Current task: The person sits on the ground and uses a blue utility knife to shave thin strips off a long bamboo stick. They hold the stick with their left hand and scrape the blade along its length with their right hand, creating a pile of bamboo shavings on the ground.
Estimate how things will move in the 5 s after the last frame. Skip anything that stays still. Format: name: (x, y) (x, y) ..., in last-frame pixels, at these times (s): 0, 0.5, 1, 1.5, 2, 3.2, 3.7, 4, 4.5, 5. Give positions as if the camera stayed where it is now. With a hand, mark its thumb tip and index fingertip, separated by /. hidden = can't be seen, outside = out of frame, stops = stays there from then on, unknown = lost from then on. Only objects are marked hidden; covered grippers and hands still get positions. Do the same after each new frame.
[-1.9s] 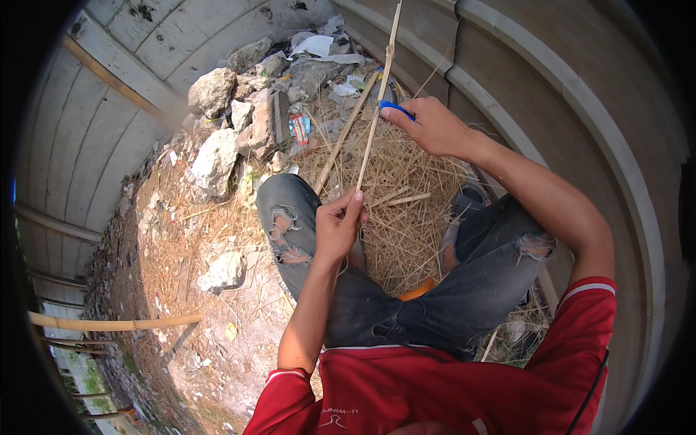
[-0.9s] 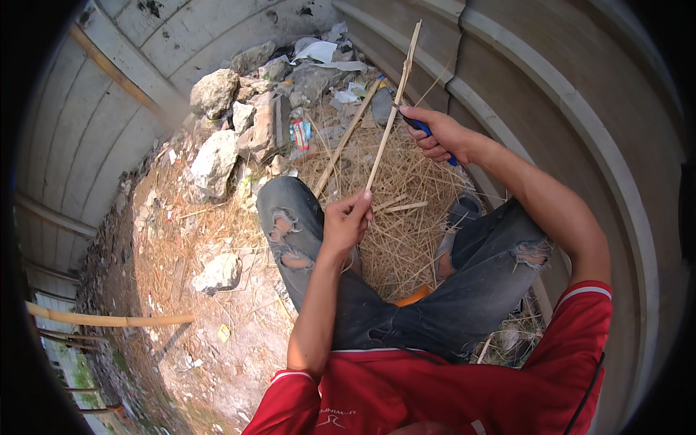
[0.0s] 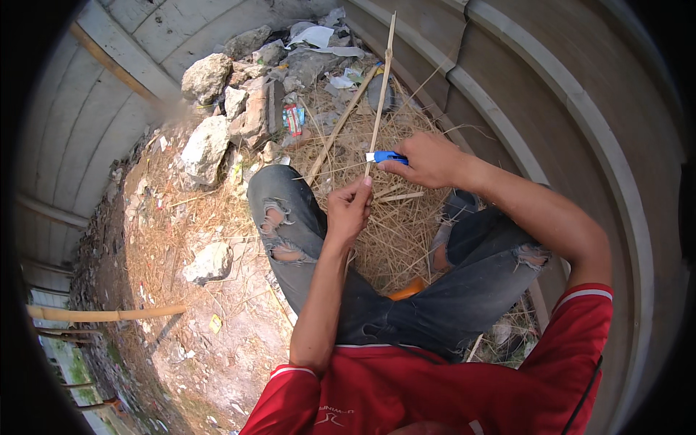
long thin bamboo stick: (372, 147) (384, 163) (363, 165) (363, 148) (351, 148) (358, 145) (317, 148) (357, 152) (368, 144) (367, 130)
blue utility knife: (394, 158) (424, 83) (406, 120) (392, 166) (403, 133) (388, 177) (420, 144) (403, 137) (455, 64) (388, 150)
left hand: (369, 180)/(376, 193) (373, 211)/(382, 208) (357, 194)/(369, 195) (368, 176)/(369, 191) (359, 174)/(360, 187) (373, 178)/(369, 187) (342, 172)/(334, 168) (372, 177)/(360, 158) (373, 187)/(373, 167) (366, 171)/(360, 155)
right hand: (385, 168)/(409, 165) (414, 92)/(436, 96) (393, 132)/(414, 133) (389, 180)/(410, 165) (399, 149)/(421, 134) (396, 185)/(401, 167) (423, 159)/(431, 144) (395, 152)/(416, 147) (444, 65)/(468, 88) (382, 162)/(401, 154)

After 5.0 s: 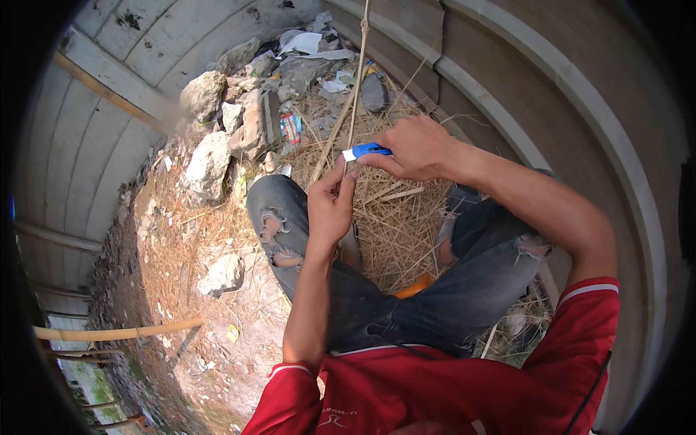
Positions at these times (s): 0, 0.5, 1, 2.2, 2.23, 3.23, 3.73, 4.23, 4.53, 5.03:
long thin bamboo stick: (351, 133) (364, 166) (355, 169) (368, 167) (368, 167) (370, 173) (384, 183) (382, 180) (377, 178) (390, 183)
blue utility knife: (373, 150) (398, 73) (378, 65) (391, 79) (390, 80) (443, 101) (459, 103) (457, 103) (407, 120) (416, 120)
left hand: (355, 174)/(348, 158) (367, 201)/(360, 183) (358, 208)/(364, 187) (366, 212)/(370, 190) (366, 213)/(371, 192) (364, 222)/(362, 206) (367, 231)/(370, 217) (367, 229)/(371, 216) (367, 226)/(370, 212) (381, 237)/(384, 221)
right hand: (367, 164)/(388, 153) (386, 83)/(408, 79) (364, 76)/(388, 84) (385, 84)/(418, 96) (385, 85)/(420, 97) (396, 115)/(400, 108) (409, 131)/(419, 127) (409, 131)/(418, 127) (405, 128)/(412, 116) (406, 124)/(425, 123)

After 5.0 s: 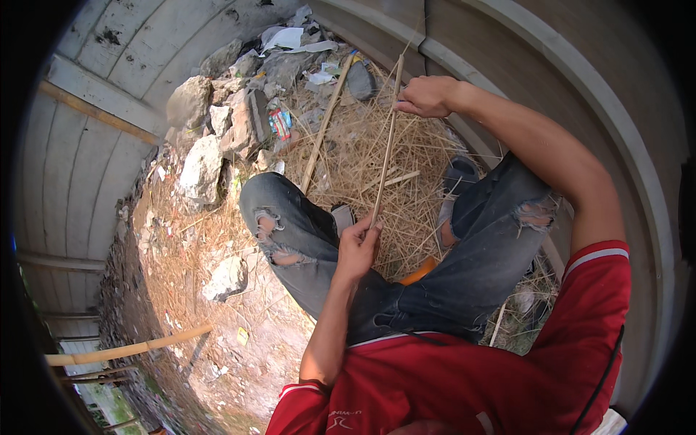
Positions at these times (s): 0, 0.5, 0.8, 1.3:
long thin bamboo stick: (385, 170) (379, 171) (382, 164) (392, 156)
blue utility knife: (406, 103) (416, 102) (404, 86) (410, 50)
right hand: (396, 108)/(416, 106) (411, 117)/(432, 108) (398, 98)/(396, 82) (390, 66)/(400, 73)

